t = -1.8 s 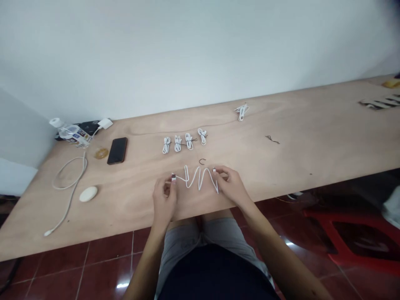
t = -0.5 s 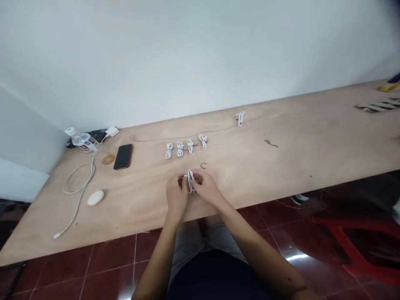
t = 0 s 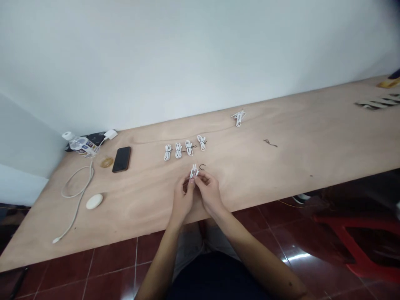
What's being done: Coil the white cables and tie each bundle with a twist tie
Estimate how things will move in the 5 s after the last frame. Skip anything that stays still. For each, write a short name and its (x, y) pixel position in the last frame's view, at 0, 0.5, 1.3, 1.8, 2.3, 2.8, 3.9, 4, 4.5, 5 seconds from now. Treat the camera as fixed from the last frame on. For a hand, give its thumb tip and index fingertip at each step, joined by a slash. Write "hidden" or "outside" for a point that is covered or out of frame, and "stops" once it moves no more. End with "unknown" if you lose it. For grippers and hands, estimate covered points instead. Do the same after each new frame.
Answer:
white cable: (194, 172) (193, 181) (188, 167) (190, 164) (187, 158) (185, 152) (185, 152) (184, 152) (188, 151) (188, 154)
black twist tie: (202, 167) (202, 167) (202, 167) (202, 167) (202, 167) (196, 158) (188, 159) (188, 159) hidden hidden
left hand: (195, 180)/(195, 173) (190, 180)/(193, 176) (192, 157)/(191, 167) (195, 162)/(196, 171) unknown
right hand: (194, 176)/(193, 174) (195, 179)/(198, 170) (190, 156)/(190, 162) (192, 155)/(197, 163) (199, 159)/(196, 159) (198, 158)/(197, 160) (189, 158)/(188, 158) (188, 158)/(188, 158) (191, 155)/(190, 151) (189, 158)/(189, 156)

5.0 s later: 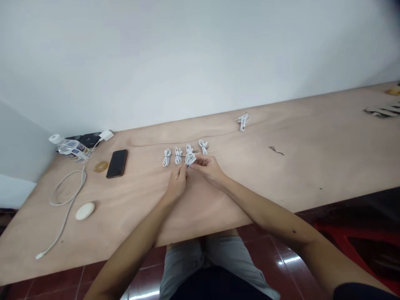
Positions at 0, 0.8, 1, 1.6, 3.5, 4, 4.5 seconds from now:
white cable: (189, 161) (190, 162) (191, 162) (194, 162) (164, 157) (167, 153) (160, 157)
left hand: (187, 163)/(189, 173) (190, 166)/(193, 167) (191, 169)/(192, 168) (190, 166)/(189, 165) (162, 156)/(159, 152) (163, 154)/(162, 154) unknown

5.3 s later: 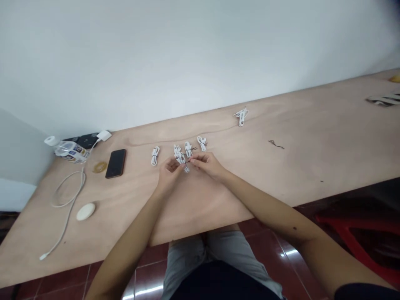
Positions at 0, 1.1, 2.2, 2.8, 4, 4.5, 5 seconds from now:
white cable: (182, 161) (184, 161) (187, 164) (187, 165) (185, 164) (185, 164) (189, 168)
left hand: (186, 165)/(183, 160) (188, 169)/(184, 163) (188, 169)/(187, 164) (189, 173)/(188, 167) (188, 172)/(185, 165) (188, 171)/(186, 165) (191, 175)/(189, 169)
right hand: (191, 161)/(189, 162) (190, 164)/(190, 166) (193, 168)/(191, 169) (195, 172)/(193, 173) (193, 170)/(192, 168) (191, 169)/(190, 169) (190, 174)/(191, 172)

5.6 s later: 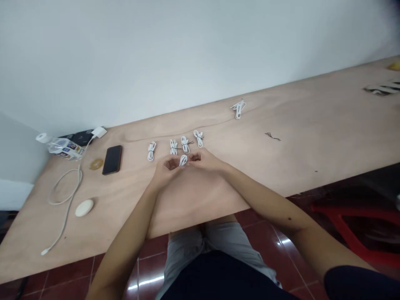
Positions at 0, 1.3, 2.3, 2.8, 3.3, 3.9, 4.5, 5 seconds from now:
white cable: (183, 161) (186, 164) (178, 159) (177, 158) (181, 155) (188, 176) (182, 162) (186, 162)
black twist tie: hidden hidden (182, 160) (181, 160) (183, 159) (193, 161) (202, 163) (200, 166)
left hand: (186, 168)/(184, 162) (188, 173)/(186, 165) (182, 161)/(177, 156) (180, 158)/(176, 155) (182, 161)/(182, 155) (186, 181)/(176, 176) (181, 166)/(183, 158) (186, 167)/(187, 162)

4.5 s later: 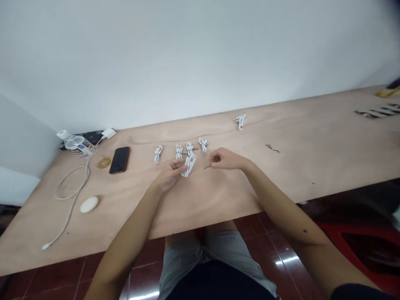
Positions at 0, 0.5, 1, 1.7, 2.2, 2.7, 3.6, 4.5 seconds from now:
white cable: (189, 165) (193, 165) (192, 178) (196, 181) (194, 181) (197, 181) (194, 177) (194, 178)
left hand: (188, 168)/(189, 161) (193, 169)/(193, 165) (192, 182)/(189, 171) (171, 182)/(174, 181) (157, 184)/(159, 183) (168, 188)/(174, 186) (177, 195)/(183, 192) (193, 185)/(192, 188)
right hand: (210, 166)/(212, 166) (195, 171)/(193, 167) (195, 179)/(191, 173) (201, 178)/(199, 174) (215, 176)/(210, 173) (221, 179)/(215, 175) (200, 185)/(200, 188) (197, 186)/(194, 187)

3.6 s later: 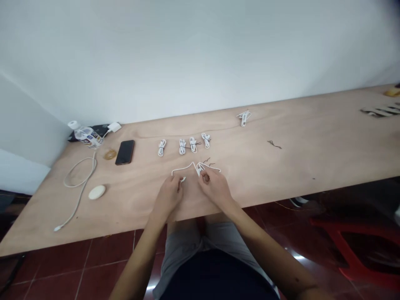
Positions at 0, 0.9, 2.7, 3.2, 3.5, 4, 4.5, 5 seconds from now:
white cable: (196, 169) (196, 170) (199, 179) (195, 177) (195, 177) (196, 181) stops
left hand: (179, 185)/(185, 183) (195, 177)/(194, 180) (141, 188)/(149, 188) (193, 192)/(199, 183) (197, 187)/(201, 183) (199, 188)/(200, 185) (197, 190)/(198, 186) (192, 188)/(194, 185)
right hand: (202, 177)/(202, 179) (199, 177)/(196, 179) (252, 178)/(247, 182) (212, 188)/(206, 184) (202, 186)/(199, 182) (201, 188)/(200, 185) (203, 190)/(199, 188) (214, 182)/(214, 179)

